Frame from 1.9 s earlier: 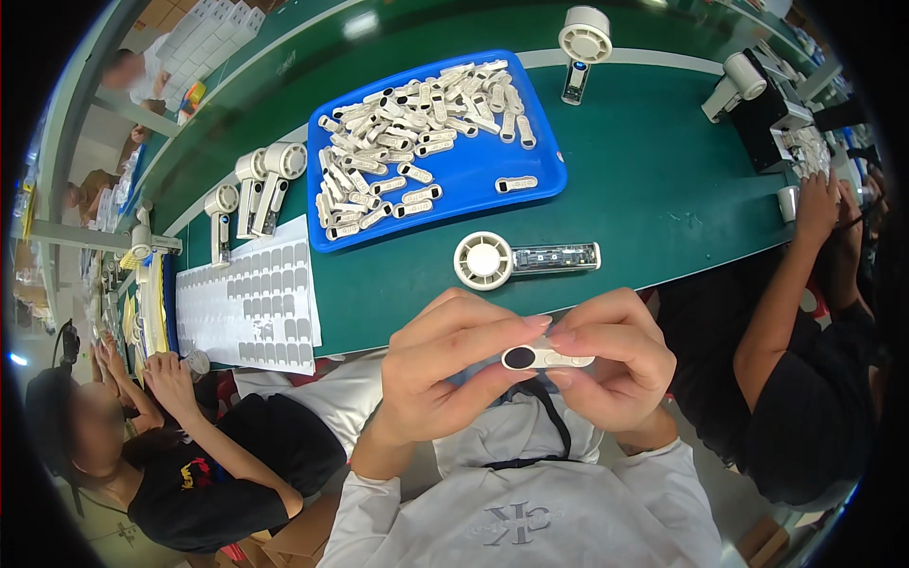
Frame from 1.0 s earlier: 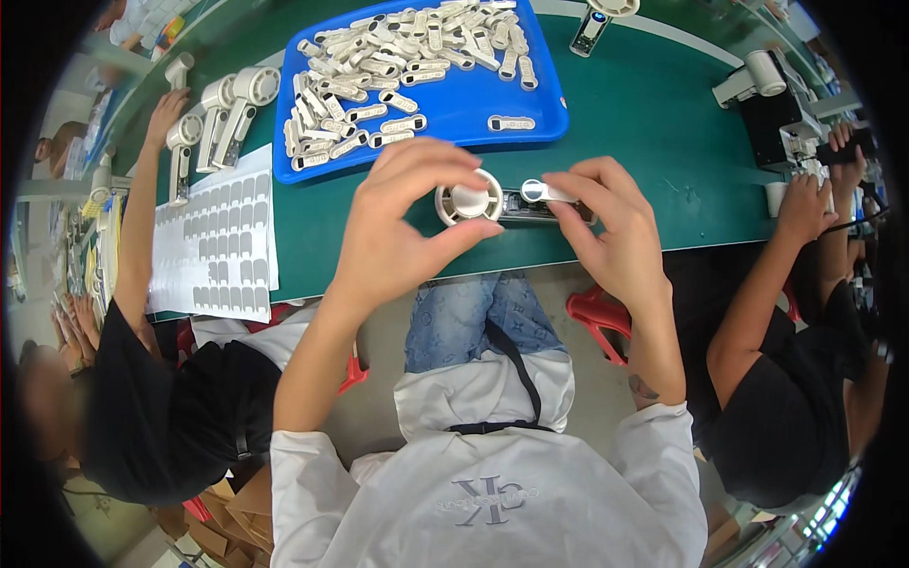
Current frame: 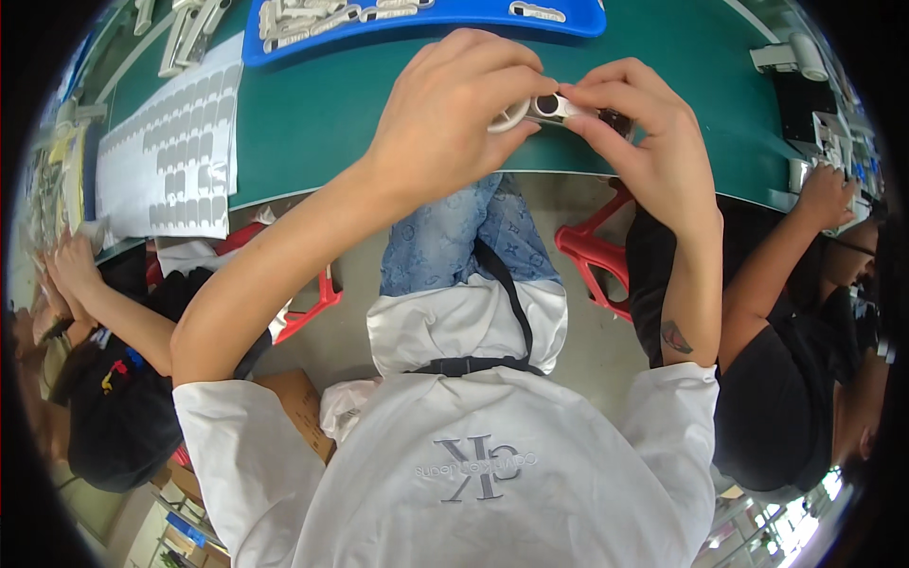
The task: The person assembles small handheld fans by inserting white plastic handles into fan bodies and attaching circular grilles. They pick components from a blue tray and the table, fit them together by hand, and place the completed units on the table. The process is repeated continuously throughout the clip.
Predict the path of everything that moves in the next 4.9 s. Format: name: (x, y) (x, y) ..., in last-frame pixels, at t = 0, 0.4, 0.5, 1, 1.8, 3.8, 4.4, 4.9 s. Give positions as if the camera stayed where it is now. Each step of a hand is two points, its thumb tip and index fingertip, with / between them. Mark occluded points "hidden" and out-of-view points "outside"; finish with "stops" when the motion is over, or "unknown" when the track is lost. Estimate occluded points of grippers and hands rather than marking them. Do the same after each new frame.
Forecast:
white handheld fan: (537, 114) (553, 162) (553, 161) (544, 133) (487, 108) (164, 44) (141, 57) (141, 57)
white button panel with dark display window: (560, 106) (557, 170) (555, 171) (558, 156) (521, 124) hidden hidden hidden
left hand: (522, 125)/(543, 86) (524, 166)/(538, 138) (524, 167)/(537, 139) (548, 137)/(550, 86) outside (160, 62)/(142, 64) outside (510, 3)/outside
right hand: (577, 119)/(575, 96) (560, 184)/(556, 127) (557, 185)/(553, 126) (561, 171)/(554, 109) (534, 133)/(532, 77) outside unknown

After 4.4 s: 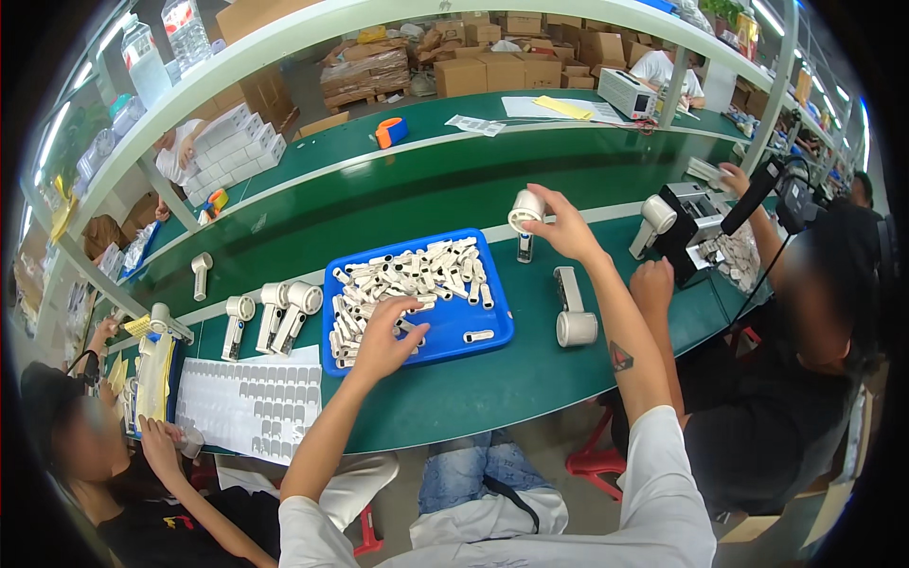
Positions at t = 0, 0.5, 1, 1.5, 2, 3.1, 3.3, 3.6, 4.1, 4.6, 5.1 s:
white handheld fan: (527, 224) (528, 220) (458, 187) (449, 182) (446, 182) (442, 188) (444, 188) (434, 188) (451, 189) (466, 196) (534, 223)
left hand: (423, 327)/(416, 306) (459, 339)/(455, 314) (450, 197)/(415, 147) (445, 202)/(407, 151) (445, 203)/(403, 150) (436, 207)/(399, 156) (434, 206)/(397, 157) (419, 208)/(389, 167) (436, 211)/(400, 164) (471, 219)/(443, 153) (423, 204)/(422, 178)
right hand: (527, 225)/(532, 183) (522, 244)/(524, 224) (466, 212)/(458, 179) (457, 219)/(450, 176) (456, 223)/(446, 180) (447, 224)/(439, 182) (443, 224)/(436, 183) (437, 227)/(431, 185) (449, 229)/(443, 189) (483, 237)/(486, 191) (535, 248)/(531, 222)

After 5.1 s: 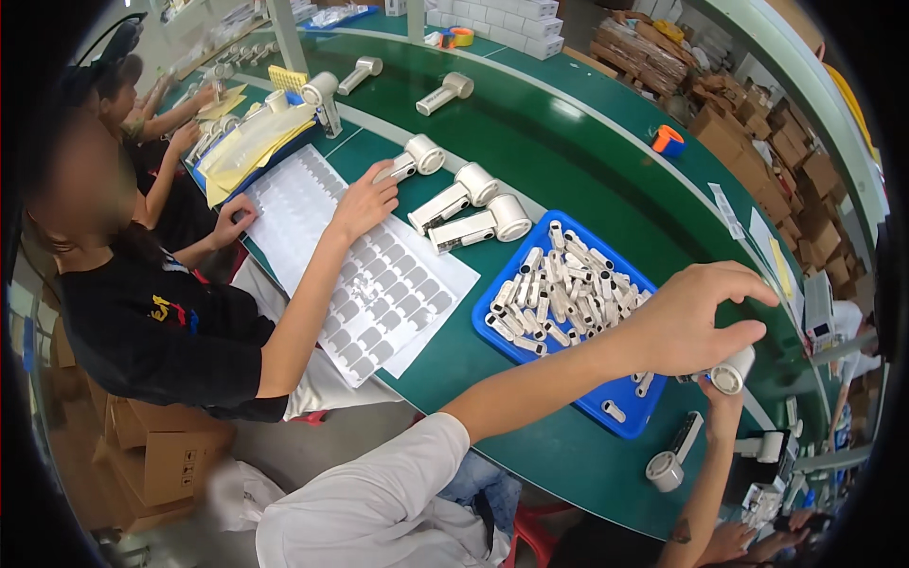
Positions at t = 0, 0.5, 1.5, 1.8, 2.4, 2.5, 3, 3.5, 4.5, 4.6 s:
white handheld fan: (727, 372) (714, 378) (715, 357) (715, 357) (715, 357) (715, 357) (715, 357) (715, 357) hidden hidden
white handheld fan: (675, 453) (675, 453) (675, 453) (670, 452) (648, 488) (620, 470) (592, 456) (580, 434) stops
white button panel with dark display window: hidden hidden hidden hidden hidden (626, 345) (623, 369) (608, 476) (620, 491) (619, 494)
left hand: (753, 337)/(763, 306) (748, 350)/(758, 309) (718, 381)/(722, 376) (691, 460)/(691, 451) (620, 357)/(623, 349) (620, 351)/(629, 347) (618, 378)/(624, 361) (592, 472)/(625, 452) (594, 487)/(626, 481) (595, 489)/(627, 483)
right hand: (702, 381)/(716, 356) (686, 375)/(697, 356) (691, 424)/(717, 407) (668, 438)/(693, 422) (627, 497)/(653, 452) (603, 478)/(637, 443) (596, 477)/(618, 457) (599, 480)/(628, 462) (619, 501)/(616, 473) (620, 504)/(613, 476)

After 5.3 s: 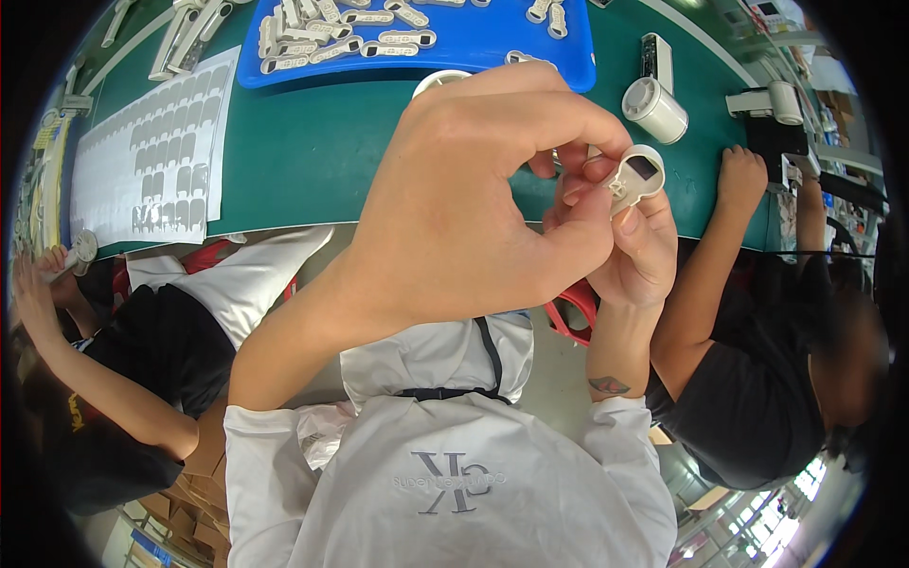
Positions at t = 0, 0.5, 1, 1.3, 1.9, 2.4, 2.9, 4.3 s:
white handheld fan: (443, 82) (443, 82) (443, 82) (443, 82) (505, 130) (499, 131) (498, 134) (517, 188)
white button panel with dark display window: (632, 180) (641, 185) (637, 191) (613, 164) (536, 127) (528, 131) (520, 129) (514, 198)
left hand: (573, 191)/(615, 156) (575, 203)/(620, 164) (573, 200)/(615, 166) (542, 181)/(590, 135) (478, 143)/(519, 98) (487, 145)/(512, 110) (491, 145)/(513, 116) (511, 200)/(519, 169)
right hand: (636, 223)/(592, 164) (648, 234)/(596, 165) (636, 234)/(593, 167) (597, 192)/(599, 141) (545, 147)/(543, 113) (538, 147)/(537, 121) (538, 166)/(538, 121) (530, 204)/(528, 151)

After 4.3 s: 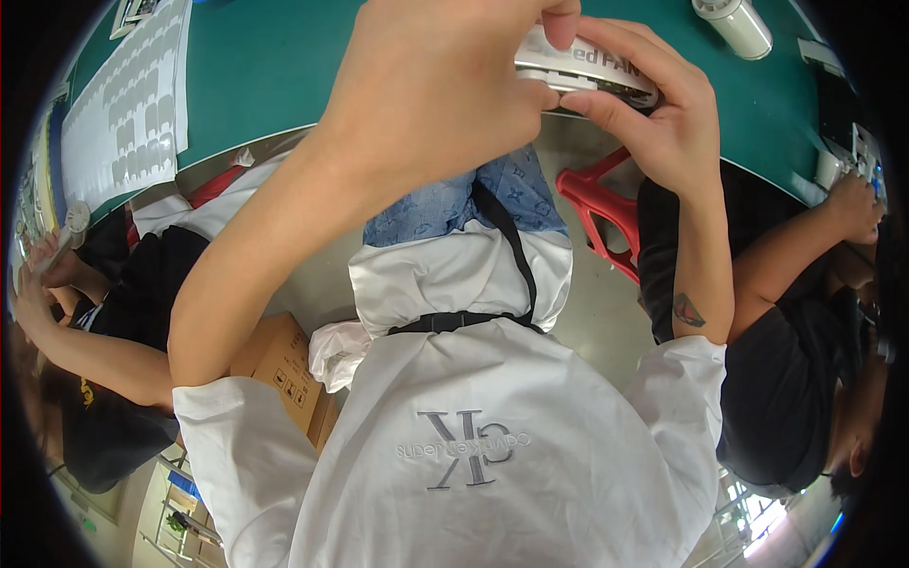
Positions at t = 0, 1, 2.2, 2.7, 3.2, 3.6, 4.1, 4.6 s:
white handheld fan: (561, 64) (500, 285) (551, 172) (546, 27) (540, 29) (550, 20) (559, 8) (566, 10)
white button panel with dark display window: (557, 82) (585, 284) (653, 199) (554, 51) (547, 48) (554, 44) (570, 30) (572, 31)
left hand: (553, 81)/(564, 35) (582, 107)/(591, 144) (675, 90)/(621, 23) (540, 54)/outside (537, 52)/outside (527, 43)/outside (542, 33)/outside (542, 33)/outside
right hand: (577, 96)/(572, 28) (698, 471)/(608, 346) (730, 287)/(663, 160) (577, 70)/outside (573, 66)/outside (574, 63)/outside (575, 51)/outside (576, 44)/outside

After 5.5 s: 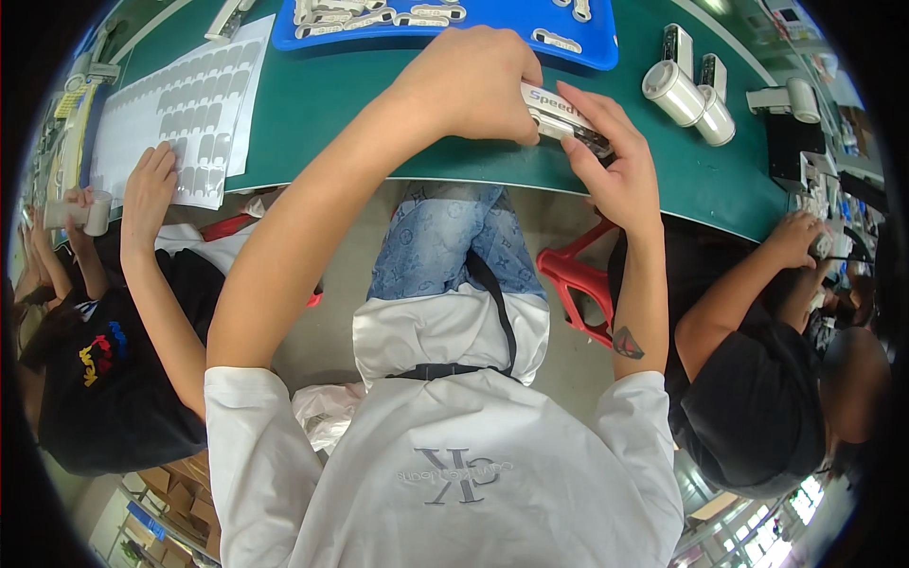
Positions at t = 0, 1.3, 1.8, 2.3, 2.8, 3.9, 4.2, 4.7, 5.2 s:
white handheld fan: (547, 111) (386, 80) (368, 132) (377, 126) (445, 115) stops
white button panel with dark display window: (552, 128) (415, 93) (387, 140) (397, 133) (461, 132) stops
red utility knife: hidden hidden hidden hidden (571, 54) (486, 87) (469, 94) (463, 90) (466, 114)
left hand: (519, 136)/(519, 88) (362, 52)/(345, 28) (330, 104)/(333, 89) (332, 93)/(337, 82) (413, 59)/(424, 57) (423, 56)/(447, 55) (423, 54)/(448, 53) (425, 52)/(447, 50) (432, 52)/(451, 51)
right hand: (568, 144)/(562, 90) (422, 105)/(410, 80) unknown

